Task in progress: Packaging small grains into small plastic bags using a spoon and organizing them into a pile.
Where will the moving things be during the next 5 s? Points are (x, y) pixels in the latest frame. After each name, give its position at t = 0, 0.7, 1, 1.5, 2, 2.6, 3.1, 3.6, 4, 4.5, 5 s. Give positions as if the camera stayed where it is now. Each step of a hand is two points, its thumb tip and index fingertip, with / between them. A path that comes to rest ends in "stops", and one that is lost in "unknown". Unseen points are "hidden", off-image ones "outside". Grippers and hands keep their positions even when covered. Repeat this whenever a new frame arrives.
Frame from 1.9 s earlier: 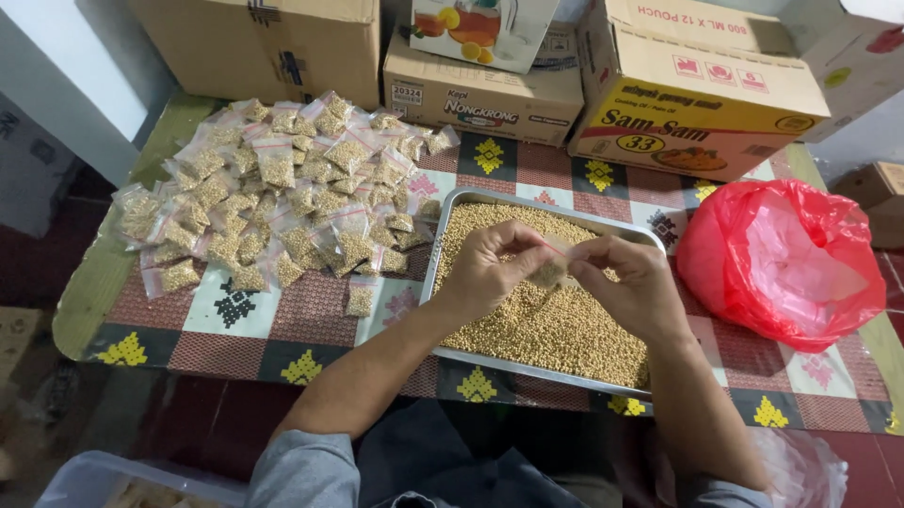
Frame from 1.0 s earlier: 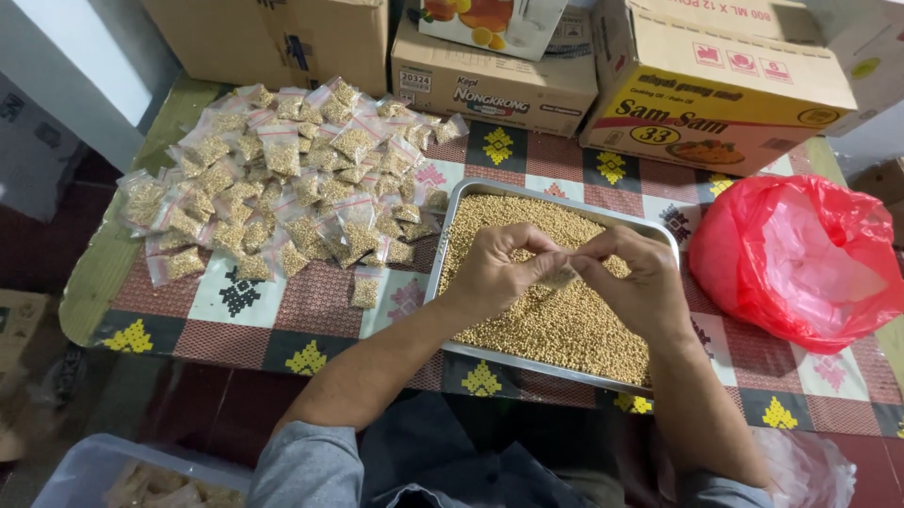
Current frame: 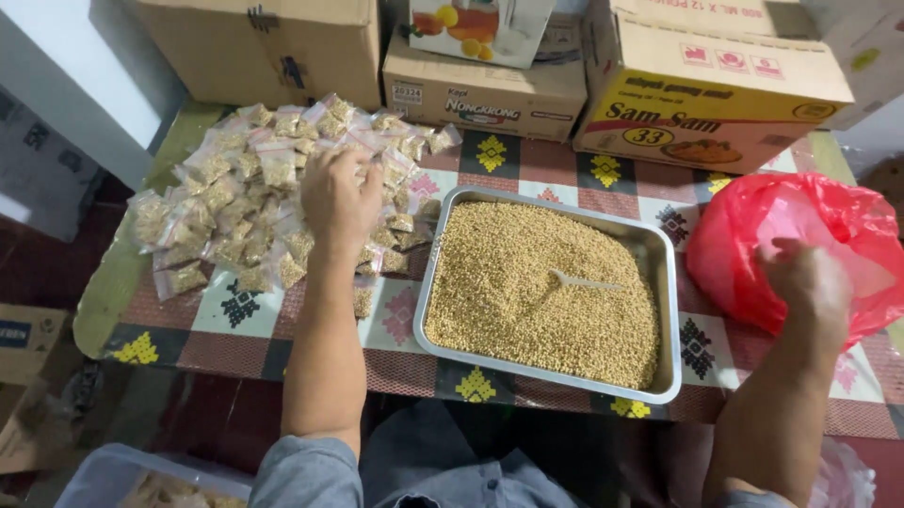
small zip bag filled with grains: (392, 216) (339, 214) stops
small clear zip bag: hidden (800, 250) (646, 262) (521, 245) (534, 269) (530, 270) (534, 274) stops
small clear zip bag: hidden hidden (649, 291) (578, 293) stops
white plastic spoon: (581, 281) (581, 281) (581, 281) hidden hidden hidden hidden hidden hidden (586, 281) (658, 262)
left hand: (374, 163)/(369, 163) (446, 179)/(446, 180) (574, 261)/(573, 240) (508, 236)/(507, 242) (528, 267)/(530, 266) (522, 251)/(523, 277) (531, 256)/(535, 292) (536, 286)/(552, 289) (541, 292)/(546, 278) (532, 280)/(537, 259) (529, 272)/(530, 256)
right hand: (761, 246)/(774, 247) (836, 216)/(817, 222) (660, 236)/(653, 227) (556, 262)/(551, 241) (537, 273)/(536, 280) (538, 277)/(534, 269) (538, 271)/(537, 267) (541, 274)/(538, 271) (561, 271)/(554, 263) (593, 291)/(586, 276) (736, 257)/(716, 260)

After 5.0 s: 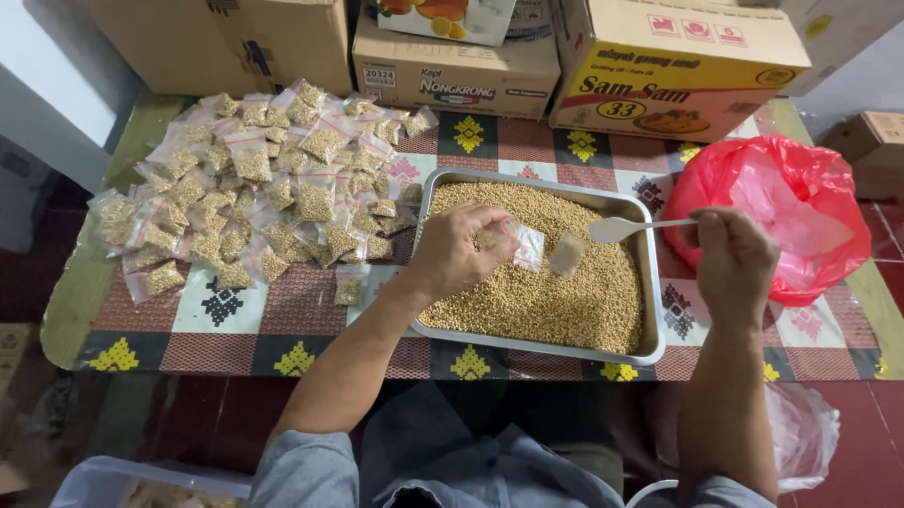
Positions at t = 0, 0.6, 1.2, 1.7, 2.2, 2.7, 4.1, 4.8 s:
white plastic spoon: (636, 226) (607, 236) (587, 224) (573, 220) (605, 214) (590, 239) hidden hidden
left hand: (514, 243)/(513, 227) (522, 254)/(518, 240) (524, 259)/(518, 244) (529, 259)/(518, 237) (527, 251)/(517, 230) (517, 249)/(524, 243) (534, 258)/(530, 262) (521, 255)/(520, 262)
right hand: (709, 213)/(691, 218) (646, 214)/(632, 218) (648, 197)/(631, 200) (636, 190)/(622, 196) (657, 201)/(644, 211) (620, 230)/(609, 214) (533, 257)/(529, 250) (520, 255)/(520, 256)

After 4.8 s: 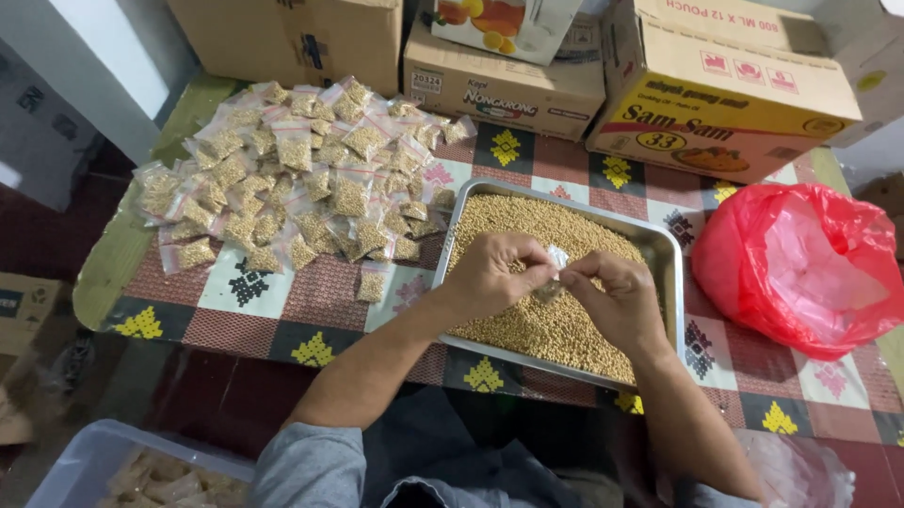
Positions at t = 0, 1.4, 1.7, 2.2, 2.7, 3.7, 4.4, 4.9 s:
small clear zip bag: (551, 271) (557, 276) (555, 272) (544, 285) (549, 280) (547, 267) (537, 257) (535, 256)
white plastic spoon: hidden (654, 268) (654, 268) (654, 268) (654, 268) (654, 268) (654, 268) (668, 284)
left hand: (555, 277)/(552, 283) (559, 271)/(552, 275) (551, 263)/(549, 283) (550, 266)/(537, 300) (548, 268)/(536, 303) (566, 279)/(556, 241) (555, 266)/(546, 240) (553, 264)/(544, 243)
right hand: (552, 276)/(552, 277) (560, 279)/(554, 277) (574, 271)/(565, 262) (555, 287)/(547, 277) (552, 292)/(548, 285) (561, 274)/(550, 266) (657, 252)/(669, 219) (618, 260)/(626, 250)

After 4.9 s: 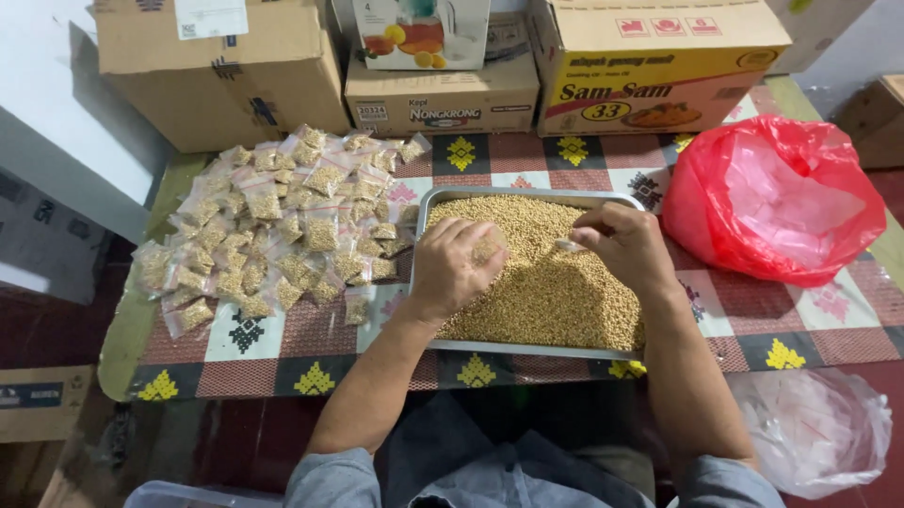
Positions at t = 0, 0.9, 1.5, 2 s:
white plastic spoon: (576, 246) (569, 234) (548, 232) (562, 239)
left hand: (507, 250)/(495, 233) (513, 260)/(504, 248) (524, 265)/(504, 254) (513, 258)/(499, 242)
right hand: (567, 233)/(572, 222) (605, 197)/(597, 205) (594, 190)/(588, 201) (614, 205)/(605, 211)

